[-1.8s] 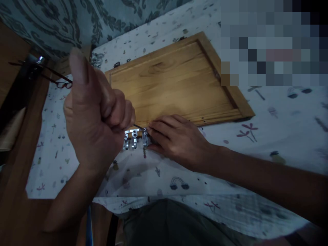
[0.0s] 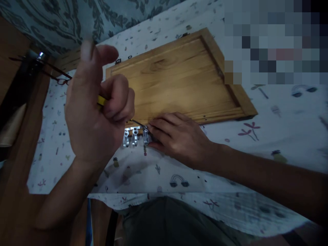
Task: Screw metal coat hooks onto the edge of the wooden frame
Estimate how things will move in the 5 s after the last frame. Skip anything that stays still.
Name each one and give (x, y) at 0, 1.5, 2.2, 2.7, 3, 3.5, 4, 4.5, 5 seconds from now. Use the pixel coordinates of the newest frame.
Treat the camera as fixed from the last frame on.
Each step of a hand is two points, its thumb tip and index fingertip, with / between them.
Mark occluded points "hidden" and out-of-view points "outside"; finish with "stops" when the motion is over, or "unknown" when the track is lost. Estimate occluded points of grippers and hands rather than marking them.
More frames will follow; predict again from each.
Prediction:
yellow and black screwdriver: (104, 102) (98, 98) (73, 127) (81, 132) (82, 132) (85, 127) (95, 114) (106, 116) (106, 113)
left hand: (81, 38)/(120, 63) (74, 11)/(95, 59) (131, 151)/(134, 128) (136, 146)/(135, 129) (139, 143)/(135, 131) unknown

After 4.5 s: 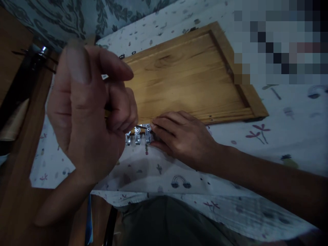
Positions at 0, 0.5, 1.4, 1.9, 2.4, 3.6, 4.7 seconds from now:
yellow and black screwdriver: (108, 113) (108, 110) (122, 117) (147, 128) (130, 100) (115, 101) (135, 118)

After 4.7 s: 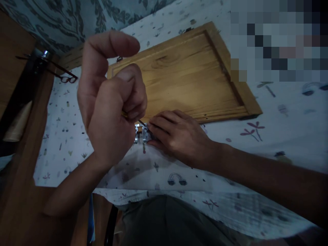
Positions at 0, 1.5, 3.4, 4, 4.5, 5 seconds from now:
yellow and black screwdriver: (128, 117) (136, 125) hidden (123, 109) (103, 103) (112, 108)
left hand: (128, 72)/(129, 61) (113, 80)/(105, 64) unknown

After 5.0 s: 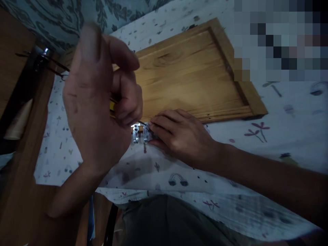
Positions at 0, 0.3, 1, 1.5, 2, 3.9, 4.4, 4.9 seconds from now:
yellow and black screwdriver: (113, 107) (116, 108) (137, 118) (118, 105) (121, 103) hidden hidden (130, 119)

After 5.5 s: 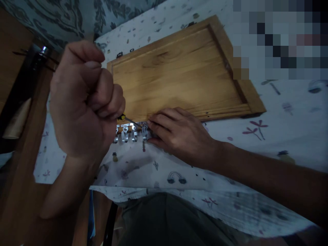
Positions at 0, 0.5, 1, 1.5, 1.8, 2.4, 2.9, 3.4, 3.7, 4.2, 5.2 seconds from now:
yellow and black screwdriver: (122, 117) (126, 117) (134, 120) (116, 114) (140, 123) (123, 113) (122, 100) (121, 100) (121, 100) (126, 117) (139, 119)
left hand: (97, 69)/(96, 69) (99, 76)/(104, 66) (110, 77)/(109, 75) (116, 78)/(128, 61) (104, 34)/(131, 64) (123, 50)/(138, 66) unknown

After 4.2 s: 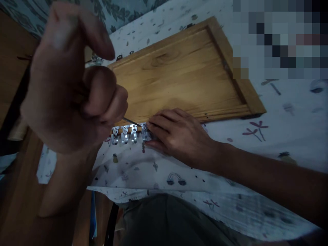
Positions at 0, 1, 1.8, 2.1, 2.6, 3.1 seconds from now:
yellow and black screwdriver: (125, 119) (136, 122) (113, 113) (114, 105) (121, 106) (115, 94)
left hand: (39, 58)/(40, 84) (102, 48)/(128, 72) (98, 54)/(111, 70) (115, 36)/(133, 68) unknown

